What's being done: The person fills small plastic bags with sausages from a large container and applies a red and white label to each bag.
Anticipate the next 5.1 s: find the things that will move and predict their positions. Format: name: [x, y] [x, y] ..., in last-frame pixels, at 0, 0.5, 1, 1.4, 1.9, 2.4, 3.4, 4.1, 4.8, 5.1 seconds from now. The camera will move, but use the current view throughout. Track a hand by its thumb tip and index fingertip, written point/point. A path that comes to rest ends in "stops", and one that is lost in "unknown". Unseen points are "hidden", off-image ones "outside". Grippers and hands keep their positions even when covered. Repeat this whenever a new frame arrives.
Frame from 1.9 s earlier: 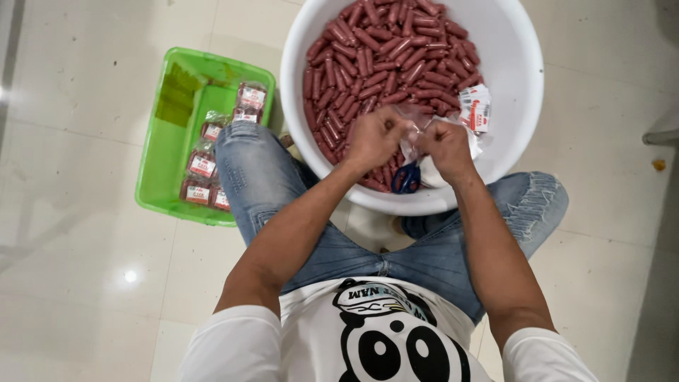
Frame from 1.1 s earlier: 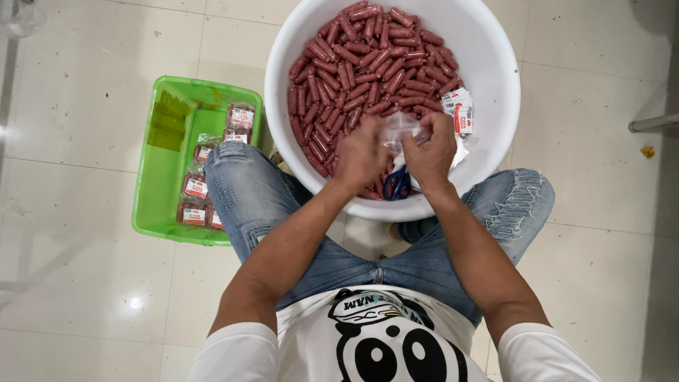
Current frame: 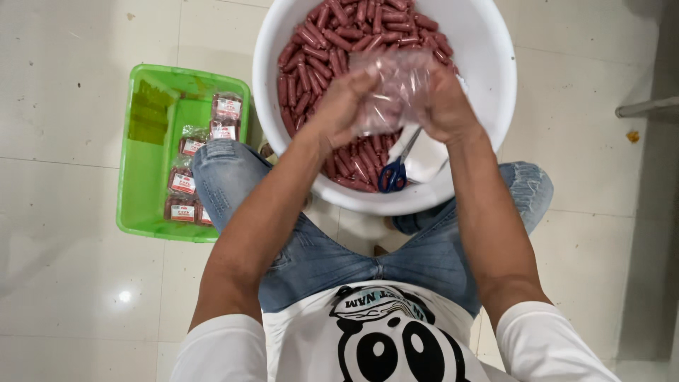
clear plastic bag: [393, 90] [328, 39] [333, 48] [375, 77] [371, 80] [373, 80] [369, 65] [354, 48] [368, 65] [363, 68]
handful of red sausages: hidden hidden [373, 124] [427, 59] [400, 70] [391, 76] [369, 70] [349, 51] [362, 65] [358, 70]
handful of red sausages: hidden hidden hidden hidden hidden hidden hidden [337, 136] [413, 64] [383, 61]
left hand: [378, 74]/[392, 69] [297, 19]/[305, 14] [316, 34]/[332, 32] [361, 56]/[370, 60] [362, 54]/[372, 64] [355, 50]/[380, 61] [344, 50]/[359, 55] [347, 57]/[351, 28] [353, 48]/[358, 52] [361, 51]/[360, 50]
right hand: [405, 75]/[398, 67] [318, 139]/[350, 114] [360, 128]/[365, 109] [412, 80]/[428, 31] [395, 91]/[390, 70] [398, 80]/[406, 68] [401, 59]/[417, 53] [328, 139]/[338, 120] [422, 63]/[422, 45] [399, 50]/[394, 68]

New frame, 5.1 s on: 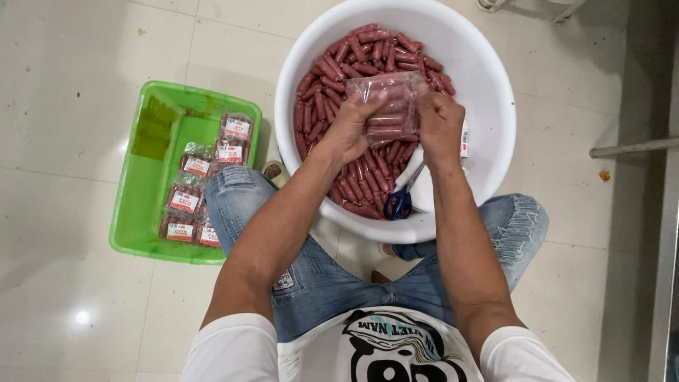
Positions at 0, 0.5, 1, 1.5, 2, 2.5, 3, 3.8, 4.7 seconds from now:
clear plastic bag: [386, 106] [392, 96] [385, 74] [393, 76] [391, 77] [394, 83] [394, 88] [405, 99] [408, 112]
handful of red sausages: [383, 108] [387, 102] [379, 82] [384, 84] [383, 86] [386, 90] [387, 94] [396, 104] [403, 121]
handful of red sausages: [404, 102] [405, 92] [397, 72] [405, 77] [404, 78] [408, 84] [409, 87] [420, 97] [423, 103]
red and white label: [459, 139] [459, 139] [459, 139] [459, 135] [459, 137] [468, 127] [479, 132] [472, 90] [402, 114]
left hand: [388, 92]/[385, 90] [381, 89]/[388, 81] [367, 70]/[375, 63] [375, 73]/[379, 65] [378, 72]/[383, 66] [382, 75]/[387, 69] [381, 77]/[386, 75] [381, 74]/[402, 77] [401, 103]/[396, 99]
right hand: [420, 93]/[414, 108] [465, 57]/[457, 54] [471, 94]/[463, 96] [458, 148]/[464, 146] [467, 145]/[466, 139] [482, 131]/[478, 123] [490, 136]/[489, 129] [461, 106]/[466, 112] [429, 119]/[417, 136]

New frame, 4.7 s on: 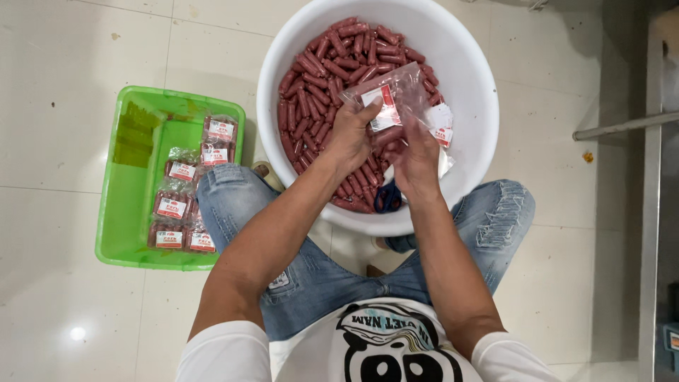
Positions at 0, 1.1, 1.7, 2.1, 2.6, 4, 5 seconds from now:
clear plastic bag: [388, 106] [346, 164] [179, 169] [192, 174] [173, 167] stops
red and white label: [381, 108] hidden hidden hidden [172, 171] stops
clear plastic bag: hidden hidden hidden hidden [416, 174] [389, 158] [389, 151]
left hand: [381, 97]/[376, 93] [322, 164]/[331, 153] [176, 162]/[179, 164] [191, 172]/[186, 164] [215, 212]/[196, 194] [386, 158]/[386, 153] [394, 155]/[390, 161]
right hand: [409, 111]/[399, 129] [358, 162]/[359, 141] [402, 169]/[402, 167] [427, 165]/[428, 164] [419, 169]/[435, 151] [395, 156]/[396, 151] [407, 137]/[403, 140]

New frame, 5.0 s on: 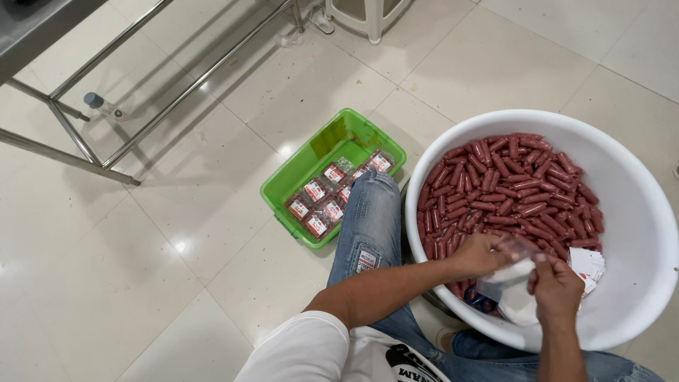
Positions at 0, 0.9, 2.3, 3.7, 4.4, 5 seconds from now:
clear plastic bag: [511, 262] [498, 273] [488, 281] [496, 262] [499, 259] [500, 240]
left hand: [516, 257]/[509, 262] [504, 244]/[509, 251] [511, 262]/[506, 264] [505, 246]/[503, 245] [510, 253]/[503, 251] [494, 246]/[491, 242]
right hand: [539, 255]/[533, 256] [528, 249]/[526, 251] [504, 272]/[501, 264] [500, 258]/[507, 252] [504, 250]/[508, 247] [510, 254]/[513, 248]

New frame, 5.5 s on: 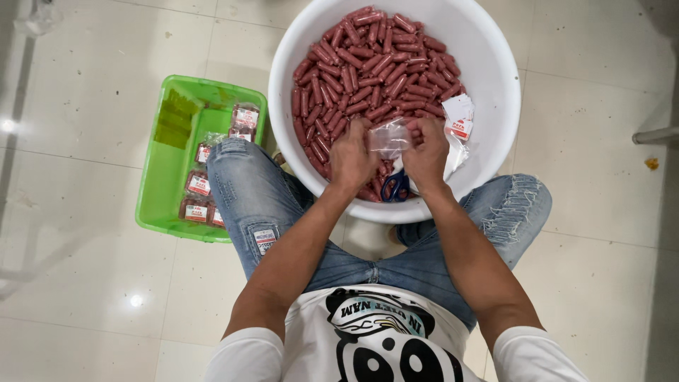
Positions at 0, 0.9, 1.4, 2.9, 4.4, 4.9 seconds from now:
clear plastic bag: [389, 138] [418, 143] [411, 140] [346, 84] [370, 99] [374, 109]
handful of red sausages: hidden hidden hidden [371, 161] [467, 87] [414, 97]
left hand: [374, 141]/[370, 128] [406, 153]/[401, 126] [403, 146]/[400, 130] [329, 64]/[345, 65] [353, 78]/[362, 80] [366, 86]/[374, 92]
right hand: [405, 130]/[409, 127] [398, 140]/[401, 129] [393, 154]/[394, 117] [362, 159]/[363, 155] [453, 89]/[461, 90] [402, 99]/[415, 103]

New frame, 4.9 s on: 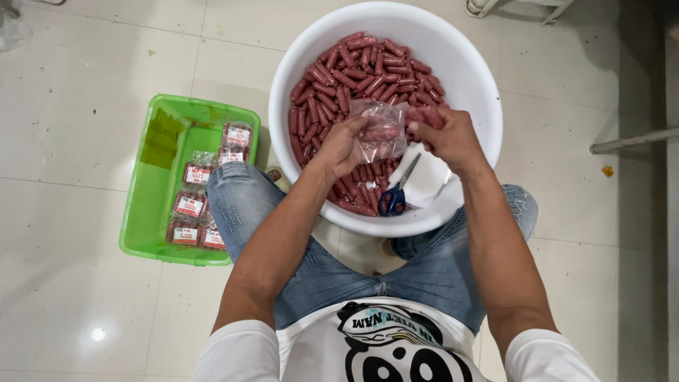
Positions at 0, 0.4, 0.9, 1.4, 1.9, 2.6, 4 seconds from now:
clear plastic bag: [378, 131] [382, 128] [386, 126] [359, 90] [358, 91] [374, 112] [380, 115]
handful of red sausages: [416, 120] [401, 125] [384, 127] [355, 92] [355, 92] [372, 114] [378, 119]
handful of red sausages: hidden hidden hidden hidden [338, 179] [420, 102] [406, 100]
left hand: [369, 109]/[376, 115] [373, 104]/[387, 114] [369, 98]/[386, 109] [344, 92]/[352, 80] [341, 92]/[352, 80] [362, 103]/[366, 102] [363, 100]/[373, 107]
right hand: [404, 121]/[418, 126] [417, 129]/[418, 113] [401, 107]/[403, 105] [348, 174]/[358, 170] [325, 181]/[331, 173] [413, 114]/[409, 97] [416, 96]/[422, 89]

